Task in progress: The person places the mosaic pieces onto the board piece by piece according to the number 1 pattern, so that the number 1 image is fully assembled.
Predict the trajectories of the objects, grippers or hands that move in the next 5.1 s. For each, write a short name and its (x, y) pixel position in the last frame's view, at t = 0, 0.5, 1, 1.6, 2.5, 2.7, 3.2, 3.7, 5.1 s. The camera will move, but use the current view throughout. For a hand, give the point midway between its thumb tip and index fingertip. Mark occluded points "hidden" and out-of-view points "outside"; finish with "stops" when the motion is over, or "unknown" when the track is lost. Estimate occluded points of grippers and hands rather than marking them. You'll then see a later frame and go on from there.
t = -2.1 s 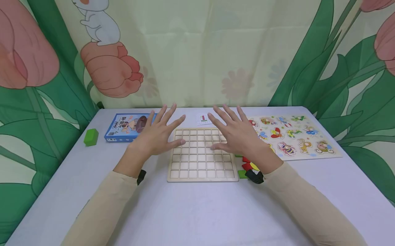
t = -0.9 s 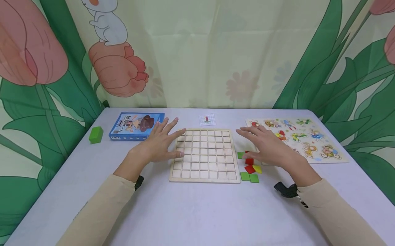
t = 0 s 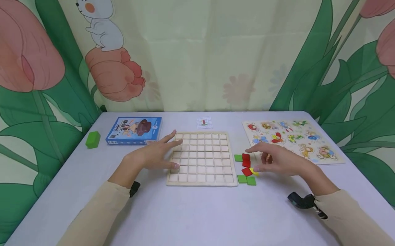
yellow triangular mosaic tile: (254, 172) (254, 172) (254, 172) (255, 170) (252, 160) (249, 156) (237, 148) (221, 141) (199, 135)
left hand: (183, 154) (181, 158) (177, 160) (178, 160) (178, 160) (179, 160) (180, 160) (180, 162) (175, 164)
right hand: (253, 162) (257, 172) (256, 174) (257, 173) (253, 162) (250, 158) (238, 149) (222, 143) (200, 136)

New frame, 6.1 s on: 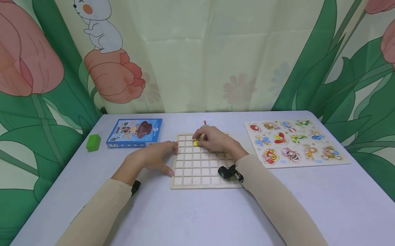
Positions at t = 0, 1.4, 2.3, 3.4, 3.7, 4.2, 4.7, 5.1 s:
red square mosaic tile: (251, 174) (251, 174) (251, 174) (251, 174) (251, 174) (251, 173) (253, 173) (251, 162)
right hand: (197, 142) (203, 143) (227, 149) (249, 162) (251, 168) (254, 173) (254, 177) (253, 164)

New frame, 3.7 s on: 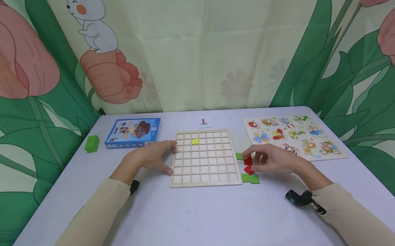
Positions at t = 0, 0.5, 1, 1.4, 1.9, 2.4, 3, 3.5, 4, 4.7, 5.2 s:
red square mosaic tile: (249, 170) (249, 170) (252, 170) (249, 159) (245, 151) (233, 137) (222, 126) (212, 124) (204, 126) (203, 135) (202, 139)
right hand: (250, 165) (252, 170) (253, 174) (252, 161) (247, 153) (237, 139) (225, 128) (215, 126) (206, 128) (204, 136) (203, 140)

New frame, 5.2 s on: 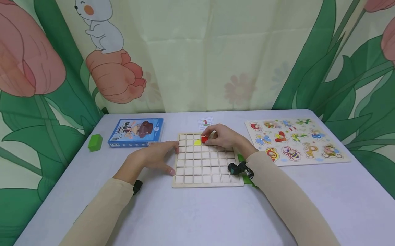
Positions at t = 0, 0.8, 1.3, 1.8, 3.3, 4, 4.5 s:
right hand: (205, 140) (207, 141) (212, 143) (221, 142) (249, 154) (255, 161) (253, 163)

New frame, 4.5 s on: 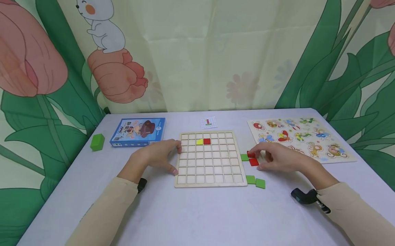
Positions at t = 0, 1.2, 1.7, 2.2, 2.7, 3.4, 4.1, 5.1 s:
red square mosaic tile: (254, 162) (253, 147) (248, 144) (238, 139) (227, 132) (212, 138) (206, 142) (206, 147)
right hand: (256, 163) (256, 150) (251, 145) (241, 141) (229, 134) (215, 140) (207, 143) (207, 147)

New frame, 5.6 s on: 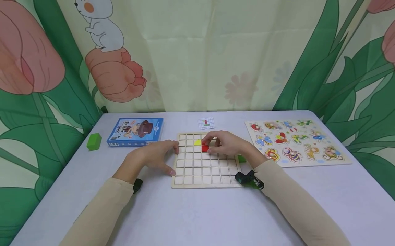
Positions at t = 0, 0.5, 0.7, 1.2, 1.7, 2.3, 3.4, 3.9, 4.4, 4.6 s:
red square mosaic tile: (248, 155) (248, 155) (248, 155) (248, 155) (248, 155) (248, 155) (248, 150) (248, 146) (246, 142) (244, 141)
right hand: (207, 148) (218, 144) (222, 143) (232, 146) (242, 149) (250, 153) (249, 152) (250, 149) (248, 145) (247, 143)

